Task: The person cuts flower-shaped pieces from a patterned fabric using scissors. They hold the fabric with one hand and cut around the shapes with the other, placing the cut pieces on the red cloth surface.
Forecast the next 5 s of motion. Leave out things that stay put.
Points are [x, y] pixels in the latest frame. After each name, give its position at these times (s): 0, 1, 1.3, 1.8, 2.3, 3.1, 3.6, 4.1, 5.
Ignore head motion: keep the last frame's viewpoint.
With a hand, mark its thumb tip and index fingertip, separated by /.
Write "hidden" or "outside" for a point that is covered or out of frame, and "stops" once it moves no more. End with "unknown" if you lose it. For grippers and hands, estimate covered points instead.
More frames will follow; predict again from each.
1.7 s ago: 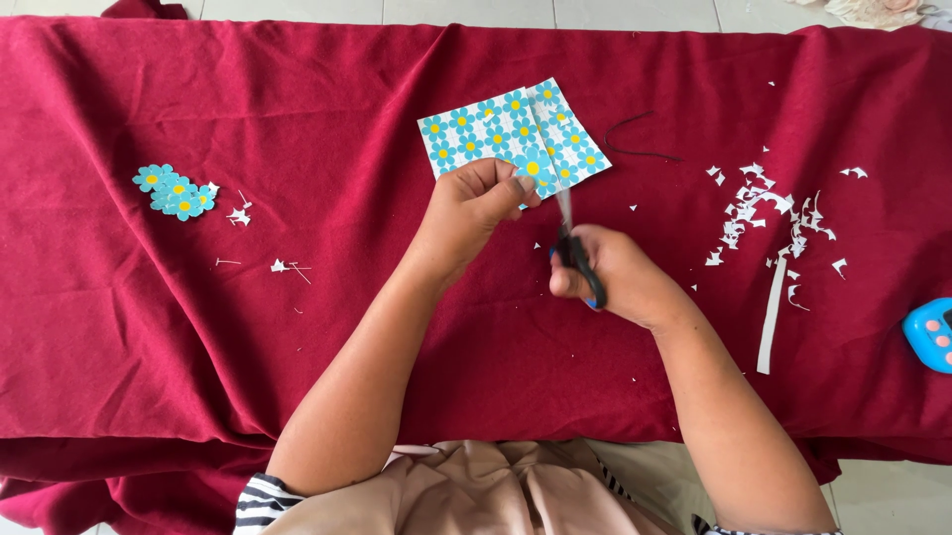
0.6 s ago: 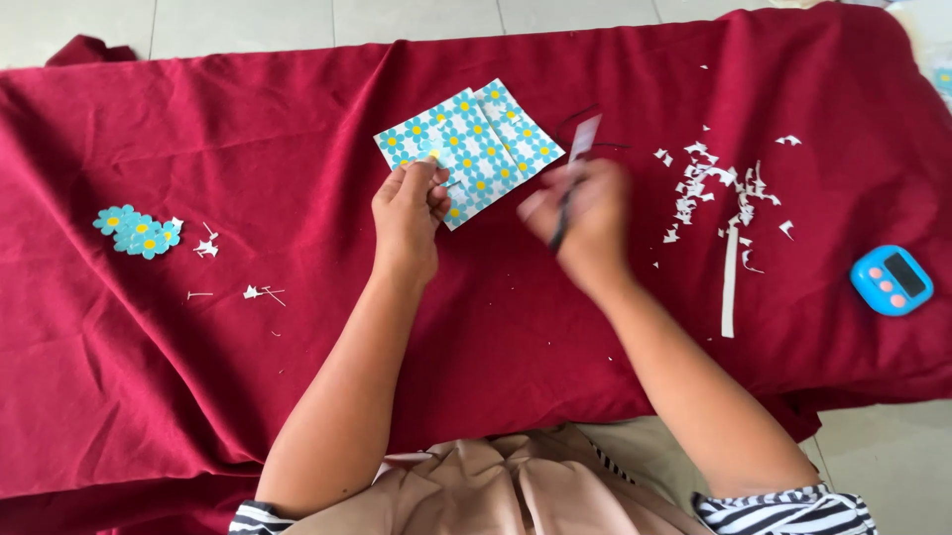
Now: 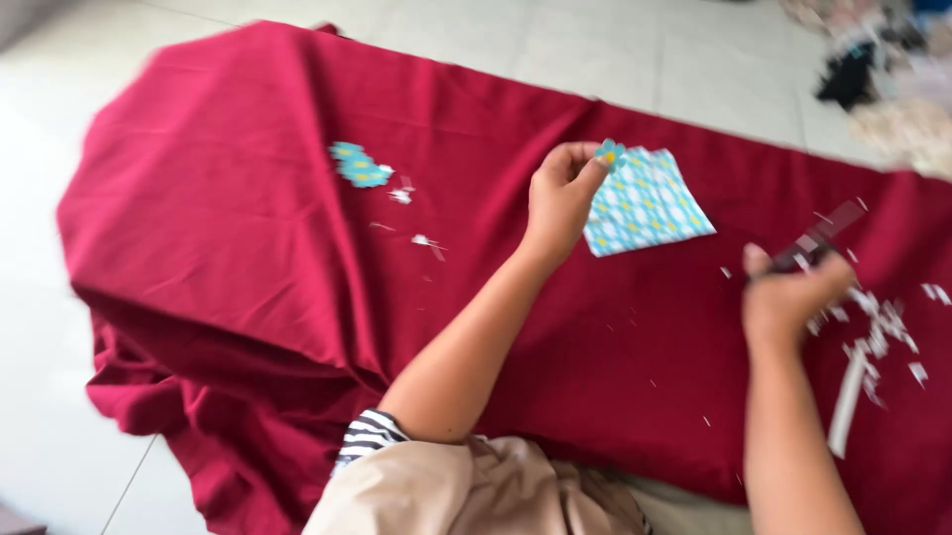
black and blue scissors: [805, 245] [663, 257] [673, 226] [711, 214] [801, 220] [678, 235] [706, 235] [709, 230] [709, 228]
flower-patterned sheet: [632, 193] [632, 193] [632, 193] [599, 171] [694, 165] [655, 140] [701, 161] [694, 164] [689, 166]
left hand: [604, 159]/[604, 158] [676, 312]/[682, 230] [691, 272]/[687, 201] [575, 179]/[562, 146] [639, 174]/[633, 148] [600, 156]/[599, 166] [637, 174]/[634, 178] [638, 179]/[634, 181] [641, 183]/[637, 186]
right hand: [755, 250]/[820, 249] [635, 293]/[653, 255] [650, 260]/[665, 231] [674, 229]/[711, 218] [755, 216]/[778, 219] [661, 261]/[652, 258] [689, 250]/[680, 253] [693, 243]/[684, 257] [682, 234]/[693, 257]

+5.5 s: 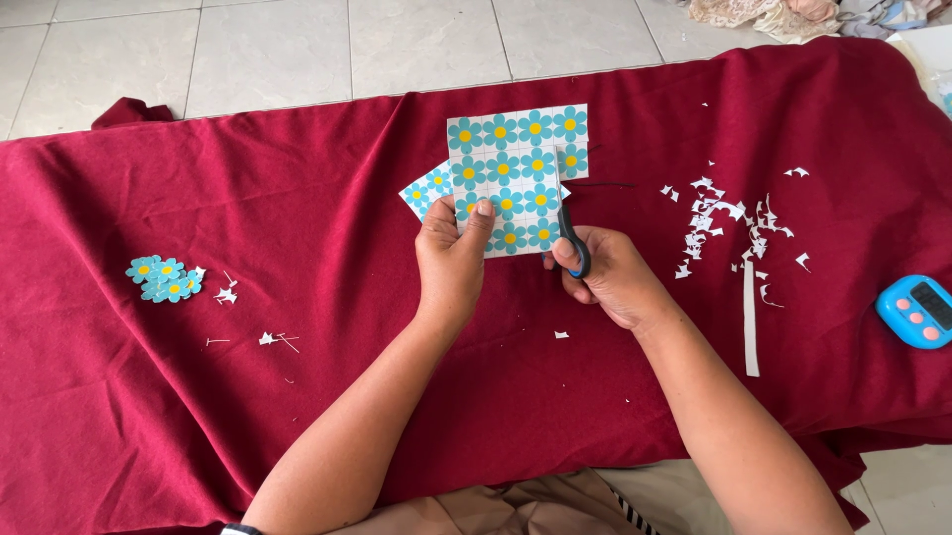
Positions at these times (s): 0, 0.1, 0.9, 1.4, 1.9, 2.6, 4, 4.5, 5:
black and blue scissors: [567, 224] [566, 224] [565, 223] [571, 219] [629, 189] [646, 191] [538, 263] stops
flower-patterned sheet: [513, 175] [512, 176] [510, 179] [451, 147] [495, 207] [507, 164] [456, 161] [448, 160] [445, 159]
left hand: [483, 198]/[482, 198] [483, 197]/[483, 198] [482, 199]/[483, 199] [422, 173]/[423, 176] [468, 209]/[446, 166] [540, 234]/[540, 229] [509, 213]/[515, 222] [503, 211]/[510, 221] [502, 209]/[508, 220]
right hand: [544, 236]/[554, 260] [545, 238]/[557, 260] [547, 238]/[561, 259] [556, 245]/[558, 252] [572, 231]/[593, 207] [577, 217]/[607, 195] [517, 303]/[538, 292] [520, 296]/[546, 291] [514, 292]/[546, 293]

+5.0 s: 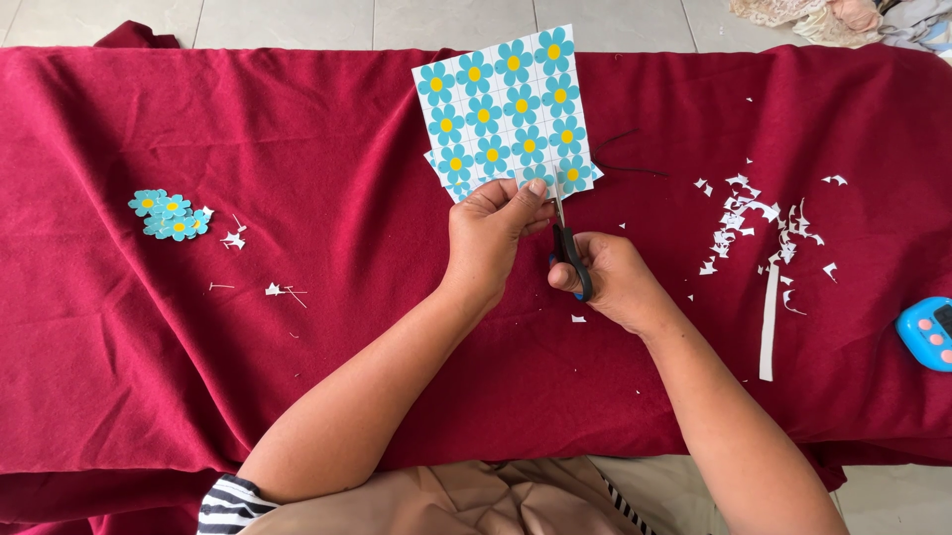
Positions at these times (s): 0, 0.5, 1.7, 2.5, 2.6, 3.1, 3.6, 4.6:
black and blue scissors: [564, 238] [566, 238] [563, 248] [584, 224] [589, 222] [672, 193] [624, 207] [585, 238]
flower-patterned sheet: [504, 113] [507, 114] [506, 148] stops
small square piece with one blue flower: hidden hidden [539, 184] [553, 185] [558, 191] [589, 225] [568, 197] [569, 201]
left hand: [537, 182]/[541, 194] [538, 183]/[539, 197] [539, 185]/[536, 197] [547, 189]/[551, 192] [553, 196]/[558, 194] [581, 222]/[585, 208] [567, 199]/[564, 207] [563, 208]/[558, 216]
right hand: [538, 270]/[569, 275] [543, 270]/[577, 275] [539, 284]/[566, 286] [547, 271]/[566, 235] [551, 270]/[568, 235] [600, 227]/[632, 190] [576, 248]/[579, 226] [564, 284]/[553, 252]

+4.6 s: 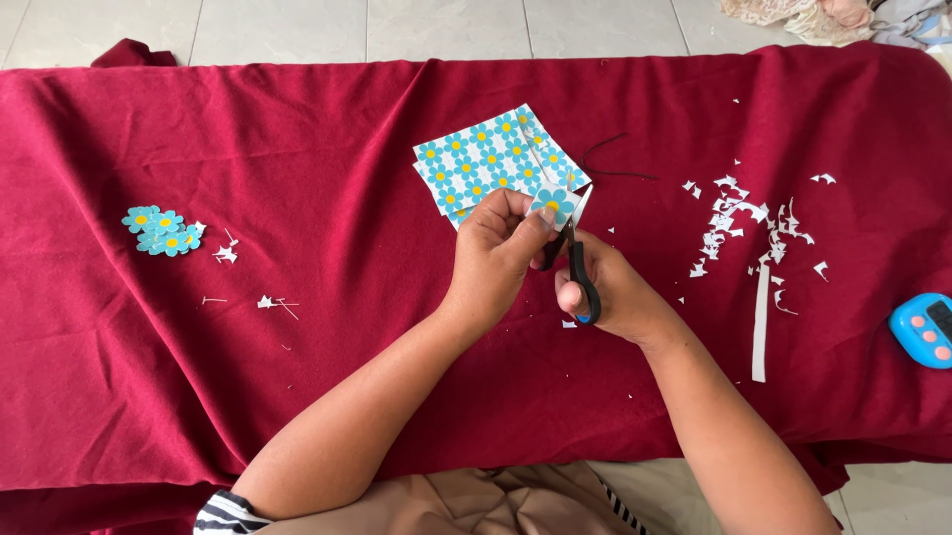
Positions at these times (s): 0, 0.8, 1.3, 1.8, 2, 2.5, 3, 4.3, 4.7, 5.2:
black and blue scissors: [571, 242] [573, 242] [574, 243] [572, 243] [570, 243] [562, 242] [565, 249] [563, 264] [559, 274] [558, 271]
small square piece with one blue flower: [553, 207] [552, 203] [551, 202] [549, 202] [545, 200] [540, 195] [543, 202] [533, 212] [529, 222] [528, 222]
left hand: [548, 214]/[543, 221] [547, 209]/[544, 218] [552, 210]/[548, 217] [545, 211]/[542, 212] [542, 210]/[537, 210] [547, 211]/[543, 218] [552, 222]/[548, 230] [534, 234]/[525, 240] [521, 245]/[510, 249] [520, 244]/[510, 249]
right hand: [550, 289]/[541, 257] [541, 275]/[562, 264] [543, 281]/[579, 270] [549, 287]/[586, 280] [550, 290]/[584, 285] [534, 280]/[557, 275] [550, 296]/[567, 283] [563, 319]/[590, 300] [558, 332]/[557, 300] [549, 325]/[561, 302]

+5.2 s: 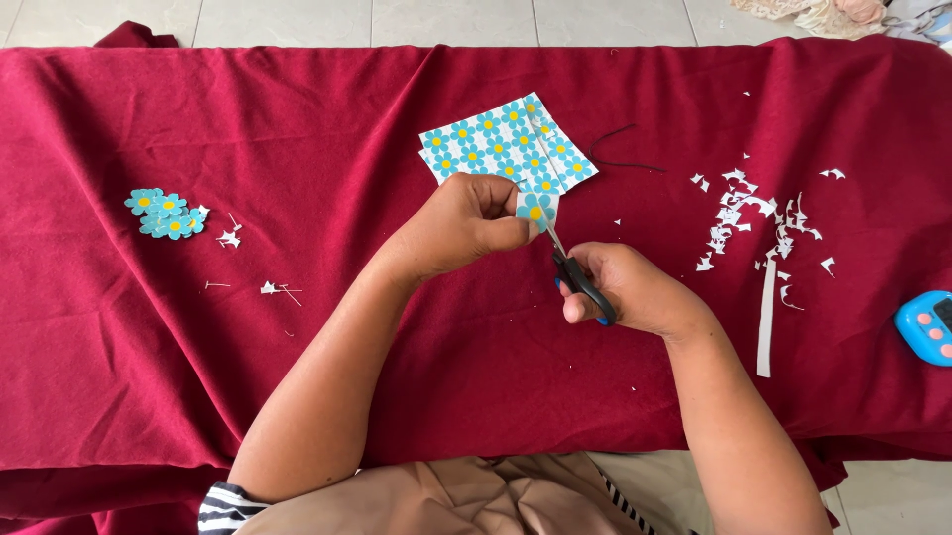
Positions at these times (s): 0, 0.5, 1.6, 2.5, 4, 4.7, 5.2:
black and blue scissors: [565, 262] [576, 254] [585, 246] [585, 240] [576, 238] [574, 246] [570, 255]
small square piece with one blue flower: [537, 211] [559, 216] [574, 214] [573, 210] [558, 204] [554, 214] [544, 225]
left hand: [528, 234]/[518, 238] [550, 214]/[543, 230] [568, 209]/[562, 217] [564, 204]/[559, 212] [558, 204]/[560, 209] [548, 215]/[548, 219] [540, 226]/[538, 229]
right hand: [555, 315]/[567, 293] [584, 314]/[581, 285] [585, 294]/[581, 272] [568, 284]/[592, 274] [547, 288]/[568, 272] [568, 299]/[593, 283] [570, 316]/[560, 282]

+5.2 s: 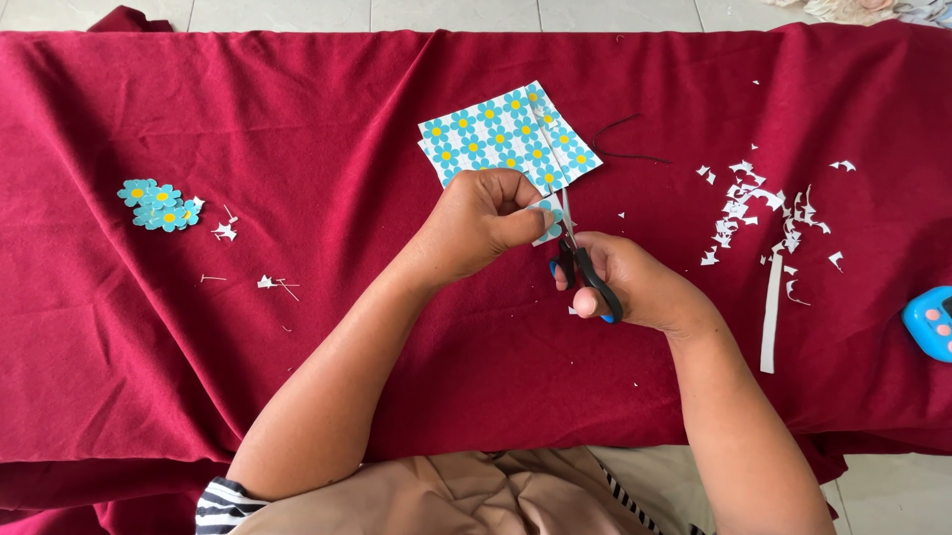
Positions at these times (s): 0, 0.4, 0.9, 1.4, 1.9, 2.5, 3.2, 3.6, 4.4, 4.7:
small square piece with one blue flower: [546, 218] [544, 218] [545, 214] [548, 185] [553, 194] [546, 197] [552, 185] [550, 193] [547, 199] [543, 209]
left hand: [542, 220]/[540, 223] [539, 220]/[537, 222] [539, 218]/[539, 220] [555, 190]/[554, 202] [550, 206]/[551, 214] [543, 209]/[540, 219] [548, 204]/[544, 212] [544, 208]/[541, 219] [545, 215]/[540, 224] [537, 228]/[528, 235]
right hand: [573, 312]/[562, 277] [560, 309]/[558, 276] [554, 301]/[564, 279] [547, 282]/[573, 273] [561, 289]/[585, 278] [562, 298]/[591, 287] [553, 282]/[593, 274] [560, 301]/[594, 286] [566, 308]/[589, 285] [562, 319]/[568, 287]

